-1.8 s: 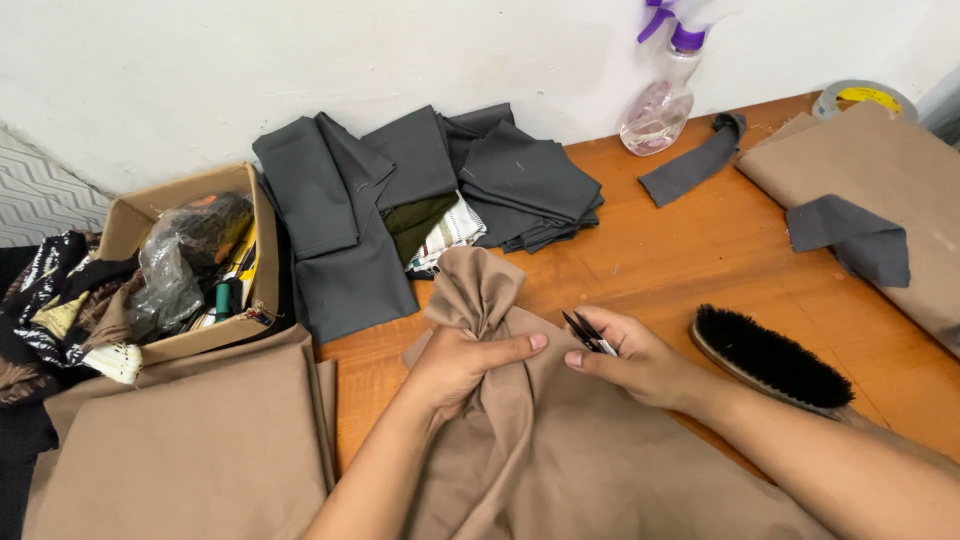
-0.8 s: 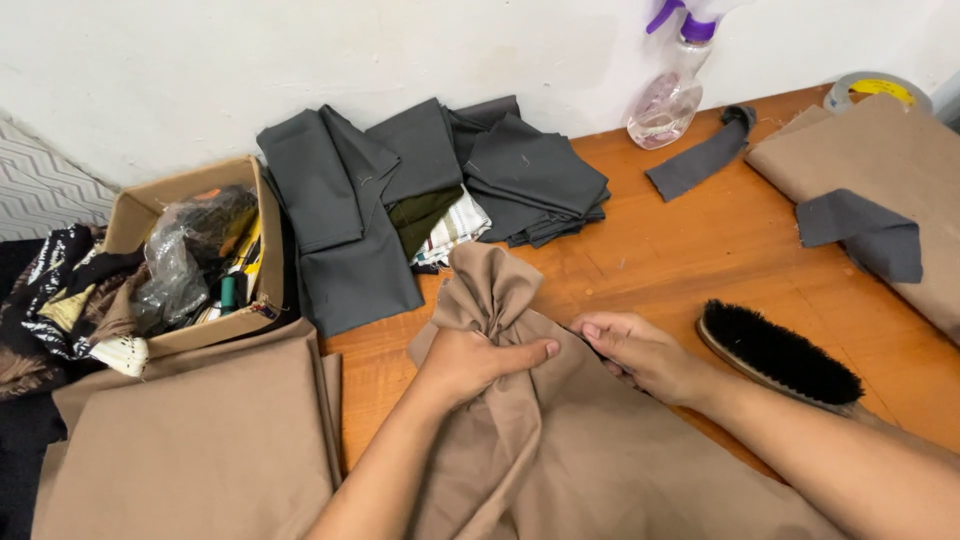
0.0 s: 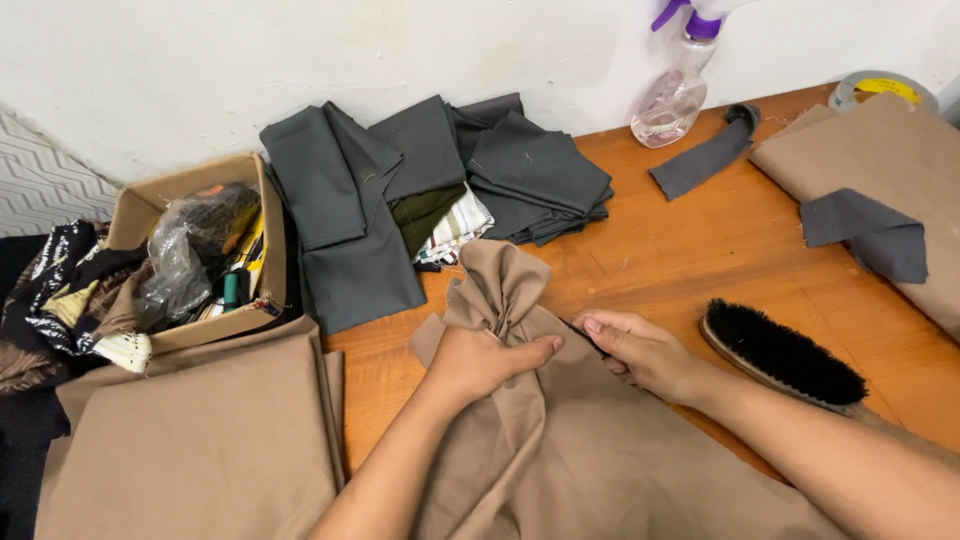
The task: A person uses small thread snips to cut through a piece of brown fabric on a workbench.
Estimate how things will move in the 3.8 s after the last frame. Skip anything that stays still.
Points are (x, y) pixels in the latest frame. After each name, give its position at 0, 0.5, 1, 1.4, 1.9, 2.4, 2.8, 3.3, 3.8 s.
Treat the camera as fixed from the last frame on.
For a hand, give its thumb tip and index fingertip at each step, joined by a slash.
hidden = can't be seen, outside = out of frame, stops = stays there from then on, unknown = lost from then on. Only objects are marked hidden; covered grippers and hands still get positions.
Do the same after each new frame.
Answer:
right hand: (586, 321)/(554, 323) (588, 321)/(556, 332) (593, 319)/(563, 339) (592, 313)/(567, 345) (602, 319)/(572, 345) (604, 318)/(568, 331) (599, 319)/(564, 338) stops

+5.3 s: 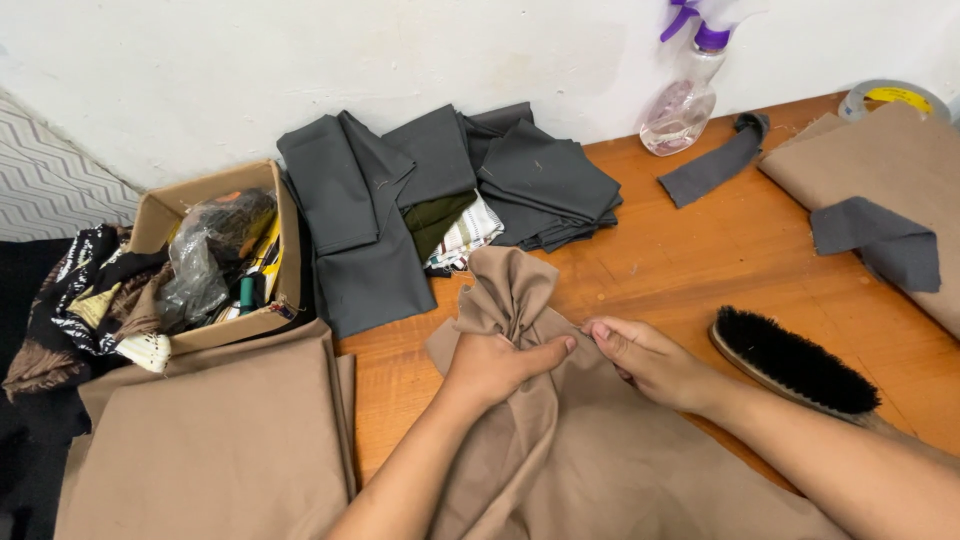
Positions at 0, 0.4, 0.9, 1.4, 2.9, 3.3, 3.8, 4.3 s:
right hand: (601, 321)/(575, 355) (603, 324)/(572, 348) (613, 321)/(583, 349) (607, 324)/(573, 336) (606, 317)/(579, 350) (607, 321)/(574, 347) (599, 316)/(593, 361) (603, 314)/(577, 327)

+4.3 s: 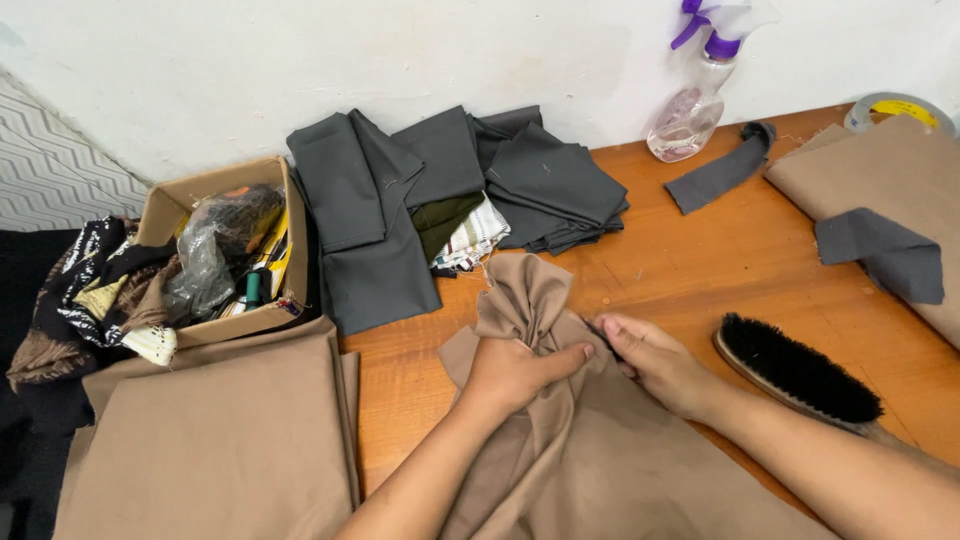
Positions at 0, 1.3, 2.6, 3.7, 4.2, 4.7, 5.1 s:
right hand: (608, 319)/(582, 331) (601, 318)/(572, 351) (603, 318)/(577, 349) (613, 319)/(590, 349) (616, 319)/(593, 349) (619, 318)/(596, 350) (622, 316)/(602, 347)

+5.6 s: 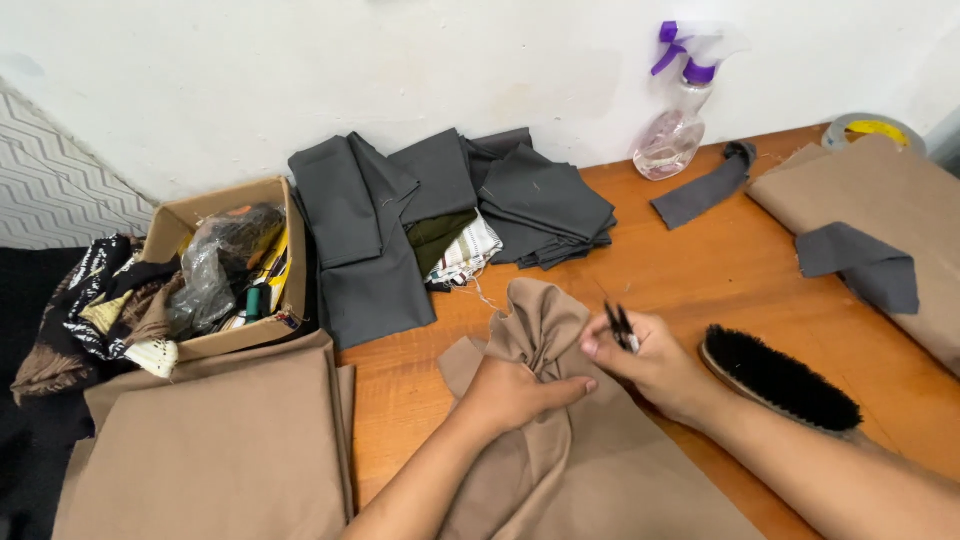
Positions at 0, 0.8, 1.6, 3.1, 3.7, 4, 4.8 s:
brown fabric piece: (578, 450) (551, 431) (535, 429) (515, 443) (515, 440) (516, 440) (537, 448)
small black thread snips: (621, 328) (621, 330) (616, 334) (605, 355) (604, 354) (600, 353) (598, 374)
left hand: (589, 389)/(567, 333) (536, 310)/(502, 288) (439, 275)/(431, 251) (492, 318)/(474, 287) (496, 299)/(484, 286) (493, 292)/(488, 287) (541, 374)/(521, 346)
right hand: (579, 340)/(578, 332) (580, 358)/(583, 351) (584, 366)/(586, 357) (575, 390)/(577, 382) (580, 384)/(574, 379) (581, 380)/(576, 377) (598, 345)/(567, 357)

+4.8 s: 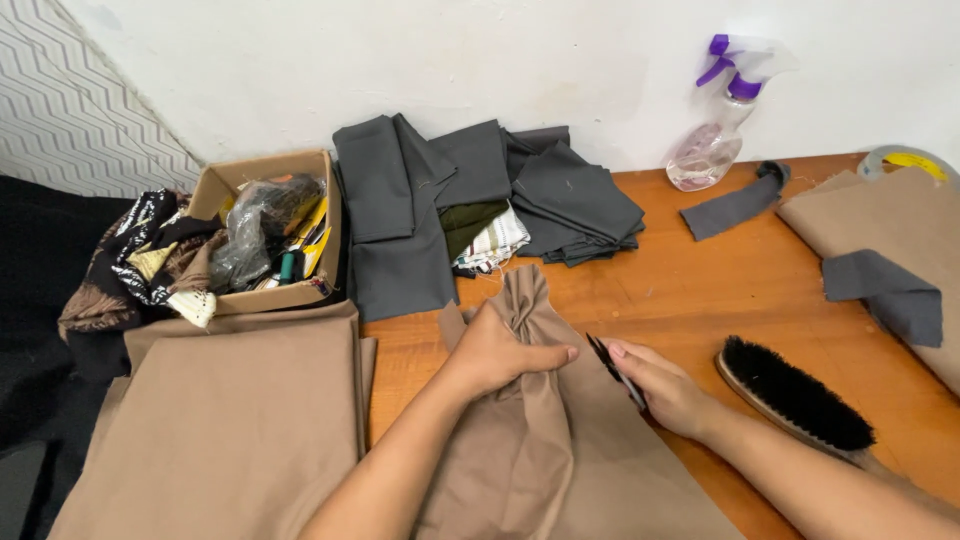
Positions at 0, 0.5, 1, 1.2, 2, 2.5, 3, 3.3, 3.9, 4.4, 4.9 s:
small black thread snips: (618, 372) (613, 369) (605, 360) (603, 360) (599, 354) stops
left hand: (564, 364)/(546, 336) (569, 359)/(551, 336) (563, 350)/(552, 331) (560, 353)/(546, 336) (560, 355)/(546, 337) (566, 350)/(550, 334) (574, 355)/(560, 335) (576, 353)/(559, 333) (574, 354)/(561, 335) (587, 358)/(570, 341) (587, 361)/(572, 340)
right hand: (622, 344)/(588, 353) (604, 343)/(567, 381) (612, 352)/(585, 392) (610, 353)/(582, 393) (614, 349)/(592, 394) (611, 345)/(585, 385) (607, 337)/(569, 378) (616, 346)/(582, 380) (613, 341)/(579, 378) (609, 335)/(571, 374) (611, 334)/(571, 374)

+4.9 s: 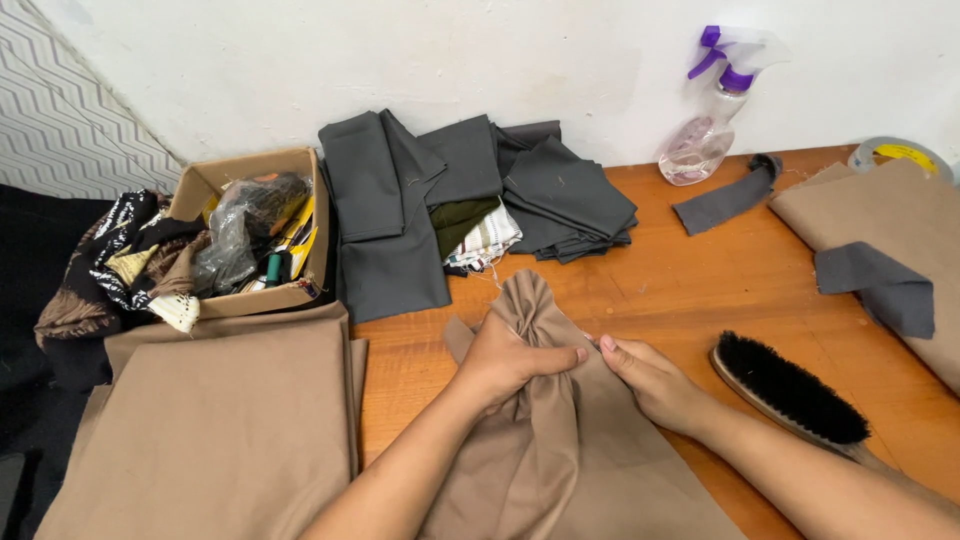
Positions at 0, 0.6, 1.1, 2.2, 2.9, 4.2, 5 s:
left hand: (581, 358)/(566, 337) (585, 358)/(572, 336) (584, 356)/(571, 338) (587, 362)/(580, 337) (584, 362)/(575, 338) (596, 365)/(588, 340) (594, 365)/(584, 341)

